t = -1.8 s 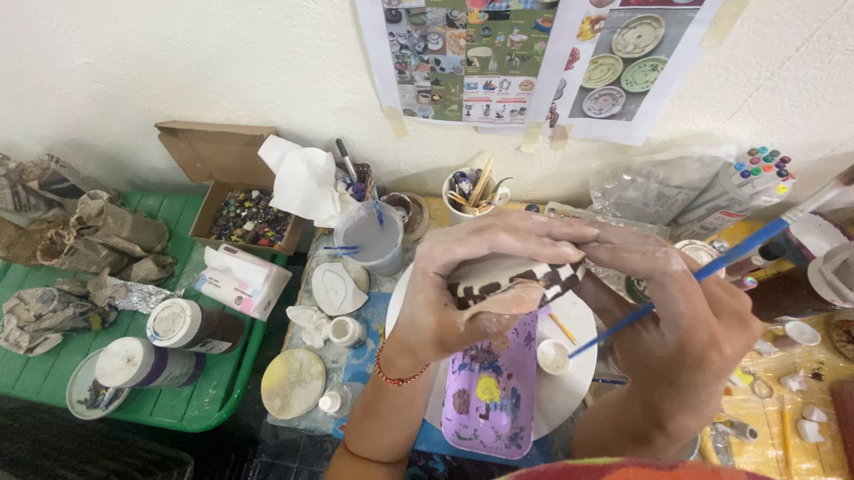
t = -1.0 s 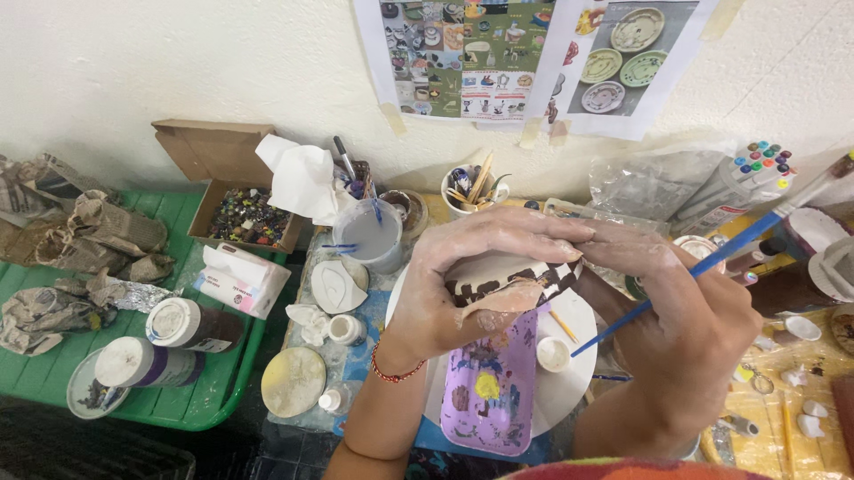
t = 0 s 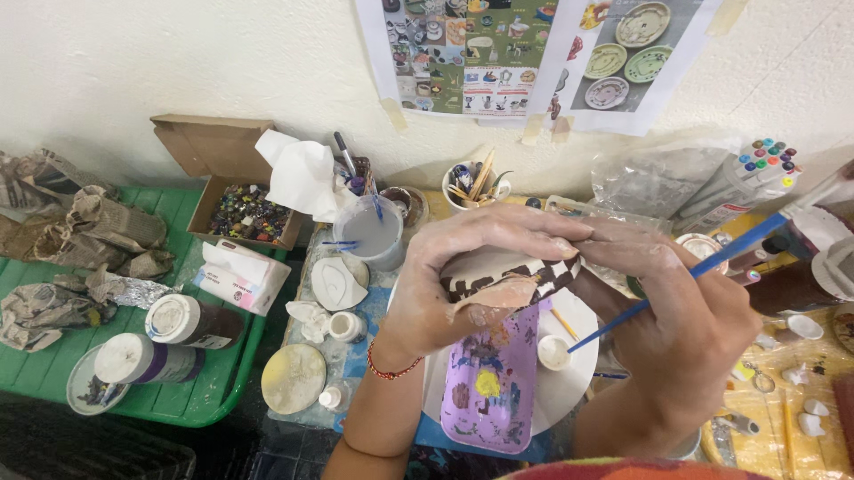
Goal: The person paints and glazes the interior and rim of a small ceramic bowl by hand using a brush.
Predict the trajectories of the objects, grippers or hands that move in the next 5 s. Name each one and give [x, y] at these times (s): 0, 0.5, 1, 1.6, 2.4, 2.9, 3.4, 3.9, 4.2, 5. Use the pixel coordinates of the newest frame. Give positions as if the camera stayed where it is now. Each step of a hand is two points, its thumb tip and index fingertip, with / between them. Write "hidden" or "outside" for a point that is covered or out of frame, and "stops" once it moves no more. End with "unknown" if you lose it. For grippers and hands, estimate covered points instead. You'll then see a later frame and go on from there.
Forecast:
small checkered ceramic bowl with blue interior: [512, 277] [517, 273] [508, 268] [507, 263] [505, 263] [498, 249] [469, 226] [471, 235] [471, 238] [486, 234]
blue paintbrush with yellow-tipped bristles: [723, 255] [724, 243] [717, 261] [720, 258] [722, 264] [715, 268] [719, 240] [666, 242] [651, 245] [625, 251]
left hand: [518, 307]/[556, 253] [527, 308]/[565, 252] [487, 302]/[550, 242] [492, 276]/[538, 239] [460, 278]/[535, 247] [450, 225]/[519, 225] [393, 176]/[490, 148] [404, 185]/[477, 163] [410, 187]/[484, 167] [421, 189]/[483, 159]
right hand: [559, 261]/[598, 244] [567, 256]/[600, 239] [551, 253]/[594, 236] [552, 254]/[592, 232] [556, 264]/[591, 238] [546, 244]/[584, 222] [602, 221]/[604, 217] [536, 281]/[536, 247] [495, 315]/[506, 251] [540, 273]/[531, 245]

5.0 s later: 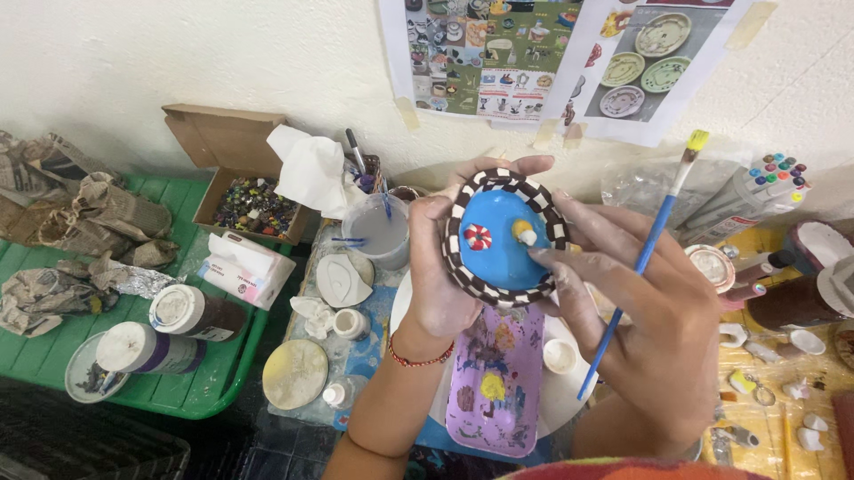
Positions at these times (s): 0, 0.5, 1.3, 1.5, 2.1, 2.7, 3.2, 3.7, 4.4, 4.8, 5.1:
small checkered ceramic bowl with blue interior: [504, 237] [514, 254] [532, 269] [533, 269] [539, 277] [533, 276] [529, 275] [524, 271] [526, 274] [520, 288] [519, 289]
blue paintbrush with yellow-tipped bristles: [645, 259] [655, 242] [650, 237] [649, 237] [644, 241] [643, 241] [633, 242] [644, 240] [677, 253] [684, 245] [666, 258]
left hand: [439, 190]/[503, 163] [471, 226]/[504, 188] [520, 250]/[533, 203] [518, 252]/[534, 204] [514, 270]/[542, 211] [489, 272]/[534, 222] [500, 268]/[528, 223] [509, 270]/[527, 213] [529, 262]/[541, 218] [524, 258]/[554, 219] [519, 254]/[558, 196]
right hand: [556, 278]/[550, 249] [542, 258]/[551, 213] [549, 273]/[566, 249] [550, 278]/[567, 246] [553, 289]/[570, 251] [552, 279]/[567, 250] [544, 268]/[560, 251] [531, 266]/[553, 245] [553, 272]/[567, 251] [553, 273]/[561, 244] [547, 298]/[556, 268]

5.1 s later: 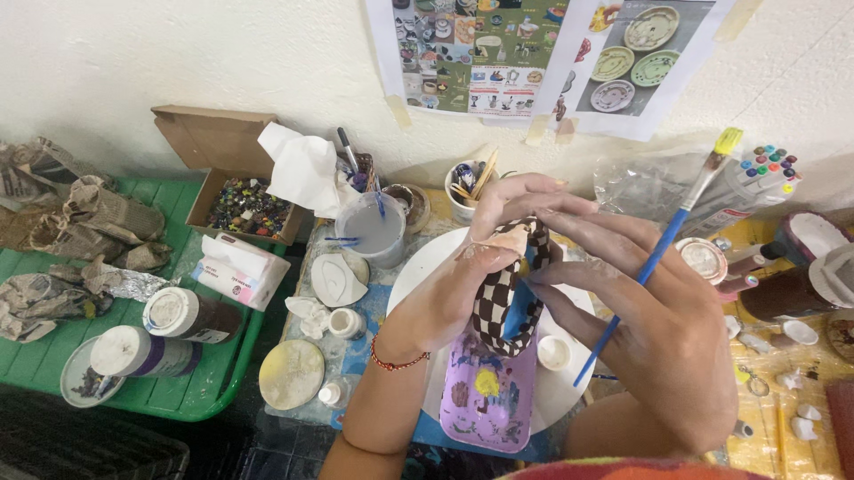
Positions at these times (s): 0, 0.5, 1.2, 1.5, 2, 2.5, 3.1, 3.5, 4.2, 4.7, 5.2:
small checkered ceramic bowl with blue interior: [512, 285] [516, 281] [516, 285] [521, 285] [525, 283] [523, 282] [510, 269] [522, 249] [542, 238] [542, 245] [540, 246]
blue paintbrush with yellow-tipped bristles: [659, 252] [639, 247] [630, 249] [627, 250] [616, 251] [613, 250] [656, 246] [640, 233] [698, 229] [701, 240] [700, 239]
left hand: [511, 251]/[550, 192] [523, 248]/[548, 184] [528, 246]/[562, 182] [534, 247]/[558, 183] [541, 249]/[556, 180] [531, 244]/[555, 179] [496, 225]/[534, 161] [454, 288]/[463, 162] [535, 253]/[497, 182] [536, 249]/[491, 189] [529, 250]/[483, 203]
right hand: [541, 294]/[549, 264] [545, 288]/[557, 258] [543, 288]/[555, 255] [548, 305]/[554, 255] [545, 308]/[556, 258] [546, 300]/[554, 251] [533, 299]/[562, 221] [497, 340]/[574, 162] [527, 303]/[598, 170] [525, 313]/[589, 185] [525, 315]/[582, 192]

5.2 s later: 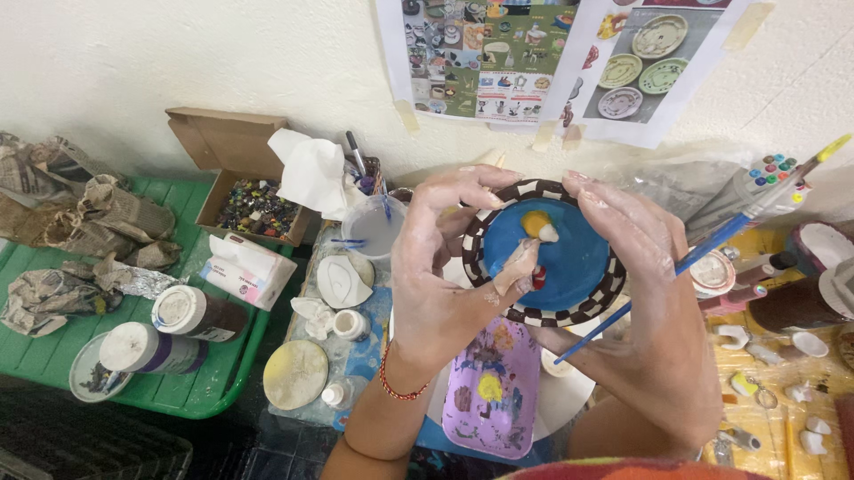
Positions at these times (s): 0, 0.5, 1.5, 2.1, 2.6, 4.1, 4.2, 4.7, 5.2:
small checkered ceramic bowl with blue interior: [544, 252] [549, 254] [543, 253] [546, 255] [548, 251] [544, 255] [543, 264] [499, 246] [499, 259]
blue paintbrush with yellow-tipped bristles: [703, 248] [706, 257] [698, 248] [701, 248] [701, 247] [693, 243] [687, 245] [690, 249] [669, 240]
left hand: [534, 256]/[489, 209] [542, 253]/[505, 212] [533, 257]/[469, 225] [520, 256]/[472, 215] [539, 253]/[515, 207] [521, 261]/[502, 218] [513, 262]/[501, 193] [451, 232]/[512, 163] [437, 257]/[522, 190]
right hand: [529, 320]/[586, 200] [527, 322]/[591, 201] [530, 327]/[579, 199] [533, 329]/[579, 207] [536, 318]/[582, 206] [531, 324]/[579, 209] [526, 337]/[576, 212] [549, 281]/[609, 204] [622, 258]/[609, 224]

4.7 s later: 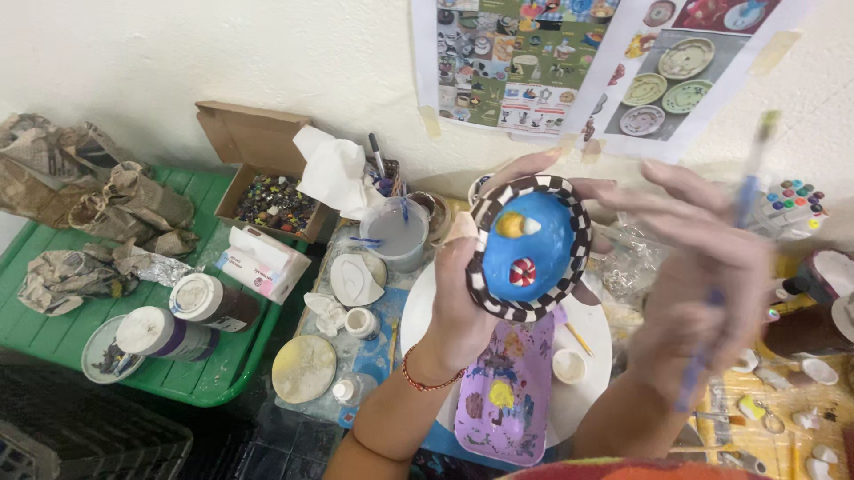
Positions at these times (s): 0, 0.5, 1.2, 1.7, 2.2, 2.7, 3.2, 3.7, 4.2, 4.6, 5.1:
small checkered ceramic bowl with blue interior: [530, 248] [535, 260] [516, 258] [521, 273] [522, 274] [521, 274] [522, 274] [520, 270] [519, 268] [529, 246] [541, 255]
blue paintbrush with yellow-tipped bristles: [729, 260] [704, 251] [724, 274] [699, 303] [694, 303] [707, 309] [700, 288] [698, 295] [701, 296] [761, 268] [702, 274]
left hand: [486, 231]/[546, 168] [479, 253]/[557, 194] [444, 219]/[539, 198] [435, 257]/[546, 217] [421, 276]/[547, 218] [422, 267]/[545, 218] [429, 263]/[545, 216] [449, 248]/[542, 208] [447, 242]/[541, 212] [473, 211]/[541, 182] [447, 256]/[546, 197]
right hand: [582, 285]/[647, 212] [657, 266]/[643, 233] [769, 278]/[708, 272] [719, 297]/[695, 278] [690, 278]/[688, 265] [728, 294]/[707, 274] [704, 265]/[716, 260] [710, 268]/[700, 270] [718, 290]/[706, 279] [773, 309]/[758, 242] [595, 236]/[672, 267]

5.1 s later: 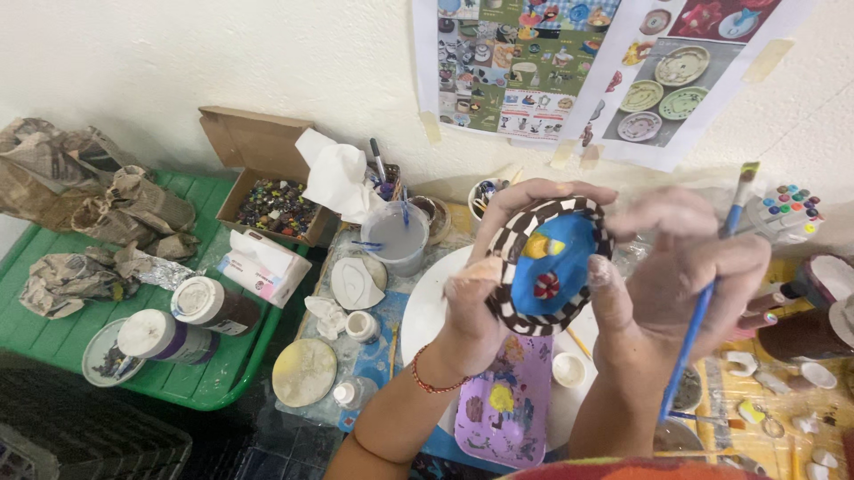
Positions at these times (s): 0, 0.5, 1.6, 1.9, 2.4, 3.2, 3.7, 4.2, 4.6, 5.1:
small checkered ceramic bowl with blue interior: [548, 265] [510, 262] [511, 272] [520, 277] [526, 282] [523, 280] [511, 287] stops
blue paintbrush with yellow-tipped bristles: [709, 287] [624, 330] [627, 326] [645, 324] [653, 325] [650, 323] [637, 328] [633, 325] [637, 326] [632, 336]
left hand: [457, 266]/[554, 209] [400, 322]/[469, 190] [421, 335]/[471, 204] [424, 336]/[486, 210] [444, 346]/[493, 225] [450, 329]/[493, 219] [423, 370]/[474, 236] [440, 372]/[478, 246] [449, 360]/[469, 223] [458, 354]/[460, 243]
right hand: [602, 247]/[679, 279] [532, 291]/[592, 329] [507, 296]/[599, 313] [522, 290]/[611, 310] [528, 296]/[619, 313] [531, 303]/[613, 311] [517, 313]/[604, 326] [512, 310]/[597, 329] [513, 307]/[600, 326] [500, 308]/[596, 325]

